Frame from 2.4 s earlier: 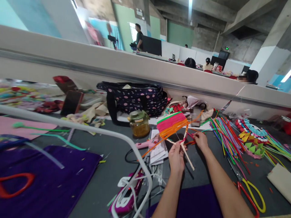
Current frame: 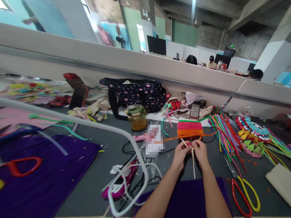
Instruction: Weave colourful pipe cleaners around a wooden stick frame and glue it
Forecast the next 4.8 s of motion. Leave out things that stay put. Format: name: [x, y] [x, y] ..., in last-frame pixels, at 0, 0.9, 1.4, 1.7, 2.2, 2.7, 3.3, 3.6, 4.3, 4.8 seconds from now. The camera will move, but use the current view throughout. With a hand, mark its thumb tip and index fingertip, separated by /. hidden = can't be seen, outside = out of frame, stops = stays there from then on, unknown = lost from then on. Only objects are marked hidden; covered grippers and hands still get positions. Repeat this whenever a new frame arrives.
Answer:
wooden stick frame woven with pipe cleaners: [191, 134] [193, 135] [192, 136] [191, 139] [191, 140] [191, 140] [192, 140] [192, 138] [191, 129] [193, 128]
short pink-red pipe cleaner: [190, 145] [191, 144] [191, 149] [193, 150] [194, 150] [194, 151] [194, 149] [194, 145] [193, 141] [193, 141]
left hand: [193, 147]/[190, 143] [190, 146]/[191, 141] [188, 146]/[189, 146] [188, 148]/[190, 149] [189, 150]/[191, 151] [189, 152]/[190, 152] [189, 151]/[190, 151] [191, 147]/[190, 147] [189, 142]/[189, 144] [189, 142]/[189, 142]
right hand: [193, 143]/[191, 145] [194, 142]/[193, 144] [194, 145]/[192, 146] [197, 145]/[195, 145] [200, 148]/[198, 149] [200, 149]/[198, 150] [199, 147]/[198, 147] [199, 143]/[199, 144] [199, 140]/[200, 141] [199, 140]/[203, 137]

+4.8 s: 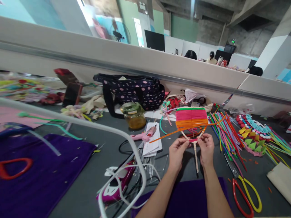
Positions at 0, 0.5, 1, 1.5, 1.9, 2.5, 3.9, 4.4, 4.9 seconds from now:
wooden stick frame woven with pipe cleaners: [192, 127] [189, 130] [189, 138] stops
short pink-red pipe cleaner: [193, 140] [191, 141] [191, 147] [192, 147] hidden hidden hidden [190, 146] [190, 145]
left hand: [189, 141]/[188, 142] [188, 141]/[182, 140] [188, 148]/[188, 149] [189, 148]/[190, 148] [191, 146]/[190, 145] [189, 145]/[190, 145] [188, 144]/[190, 145] [186, 143]/[187, 145] unknown
right hand: [199, 139]/[203, 136] [196, 140]/[198, 140] [197, 146]/[195, 145] [195, 145]/[194, 144] [195, 144]/[194, 143] [192, 145]/[191, 145] [192, 145]/[189, 143] [195, 142]/[193, 144] [196, 141]/[195, 143]

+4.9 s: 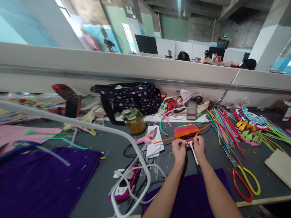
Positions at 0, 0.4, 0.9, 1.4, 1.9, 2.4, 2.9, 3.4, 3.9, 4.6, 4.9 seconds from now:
wooden stick frame woven with pipe cleaners: [188, 136] [190, 133] [187, 129] [190, 126] [190, 126] [185, 126] [186, 125] [186, 126] [187, 125] [187, 131] [188, 129]
right hand: [195, 139]/[194, 140] [198, 137]/[196, 137] [197, 135]/[198, 134] [194, 137]/[196, 137] [193, 137]/[195, 138] [191, 139]/[194, 137] [193, 137]/[194, 139] [193, 137]/[194, 139] stops

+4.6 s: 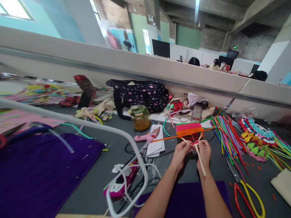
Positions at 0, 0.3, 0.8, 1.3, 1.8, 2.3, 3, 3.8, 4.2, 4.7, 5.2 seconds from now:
wooden stick frame woven with pipe cleaners: [191, 135] [192, 133] [190, 132] [193, 128] [191, 129] stops

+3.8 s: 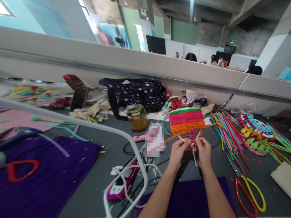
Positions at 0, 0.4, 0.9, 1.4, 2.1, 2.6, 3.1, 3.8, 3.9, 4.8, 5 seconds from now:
wooden stick frame woven with pipe cleaners: [188, 128] [189, 129] [189, 128] [188, 128] [194, 129] [192, 129] [194, 127] [196, 127] [196, 127] [190, 129] [187, 128]

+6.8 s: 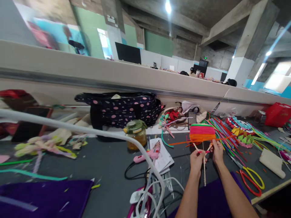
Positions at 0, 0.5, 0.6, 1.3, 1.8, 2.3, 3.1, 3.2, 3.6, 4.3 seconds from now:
wooden stick frame woven with pipe cleaners: [203, 140] [205, 139] [205, 139] [199, 136] [196, 136] [202, 133] [198, 133] stops
short pink-red pipe cleaner: [204, 152] [207, 152] [208, 152] [201, 149] [198, 152] [204, 148] [201, 147] stops
left hand: [206, 150]/[205, 152] [208, 151]/[206, 152] [209, 151]/[207, 152] [202, 148]/[201, 149] [201, 150]/[197, 154] [204, 147]/[202, 149] [203, 146]/[200, 148] [203, 146]/[200, 148] [203, 145]/[202, 146] [202, 145]/[202, 145]
right hand: [213, 140]/[211, 142] [218, 137]/[217, 145] [218, 136]/[217, 144] [215, 138]/[209, 139] [208, 142]/[203, 144] [210, 141]/[207, 139] [203, 145]/[203, 149] [204, 145]/[203, 149] [205, 143]/[204, 147] [205, 143]/[204, 147]

